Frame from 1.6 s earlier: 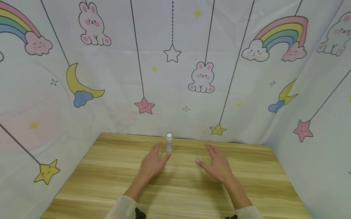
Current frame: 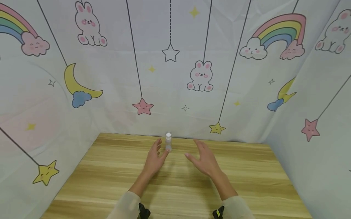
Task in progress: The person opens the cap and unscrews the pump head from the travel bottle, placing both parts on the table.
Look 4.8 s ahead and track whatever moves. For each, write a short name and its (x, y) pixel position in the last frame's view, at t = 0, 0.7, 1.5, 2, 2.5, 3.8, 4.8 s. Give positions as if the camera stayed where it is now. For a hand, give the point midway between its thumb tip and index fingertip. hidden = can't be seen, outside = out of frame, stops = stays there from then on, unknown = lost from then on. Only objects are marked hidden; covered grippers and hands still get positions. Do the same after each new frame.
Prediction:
small travel bottle with white pump head: (168, 143) (168, 143) (168, 143) (168, 143) (169, 142) (176, 143) (185, 145)
clear plastic cap: (168, 136) (168, 136) (168, 136) (168, 136) (169, 136) (176, 136) (186, 138)
left hand: (162, 143) (163, 140) (163, 140) (164, 140) (164, 140) (172, 140) (180, 142)
right hand: (187, 145) (179, 141) (170, 138) (168, 137) (166, 139) (173, 139) (181, 142)

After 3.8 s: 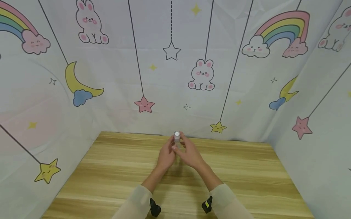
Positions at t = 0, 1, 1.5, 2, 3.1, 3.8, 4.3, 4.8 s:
small travel bottle with white pump head: (177, 142) (186, 144) (189, 146) (191, 150) stops
clear plastic cap: (177, 135) (187, 137) (190, 140) (192, 143) (193, 146) stops
left hand: (173, 139) (181, 141) (183, 144) (186, 146) (188, 148) stops
right hand: (174, 138) (182, 141) (187, 143) (191, 146) (192, 148) (192, 145) (189, 142) (189, 144)

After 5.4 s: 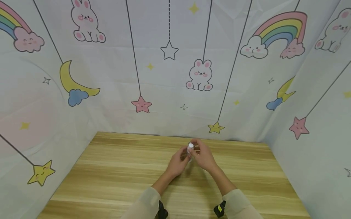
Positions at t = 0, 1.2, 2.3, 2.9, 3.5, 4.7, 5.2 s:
clear plastic cap: (191, 146) (191, 146) (191, 145) (192, 143) (193, 141) (196, 138) (197, 138)
right hand: (186, 145) (186, 145) (186, 144) (188, 142) (189, 141) (191, 137) (193, 138)

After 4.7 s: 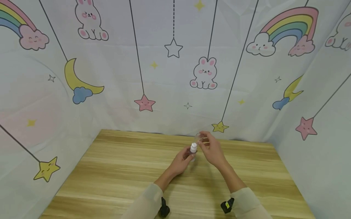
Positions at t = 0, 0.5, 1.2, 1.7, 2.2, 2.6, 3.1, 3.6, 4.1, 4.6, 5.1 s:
clear plastic cap: (199, 137) (201, 137) (203, 138) (205, 139) (205, 142) (205, 144) (204, 146) (204, 148) (204, 151) (203, 154) (203, 155)
right hand: (195, 137) (196, 137) (198, 137) (200, 138) (200, 141) (200, 144) (200, 146) (200, 148) (199, 150) (199, 154) (199, 155)

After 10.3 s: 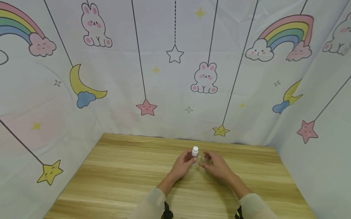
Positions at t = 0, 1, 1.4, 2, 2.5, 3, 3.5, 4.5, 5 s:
right hand: (198, 157) (198, 152) (196, 150) (194, 150) stops

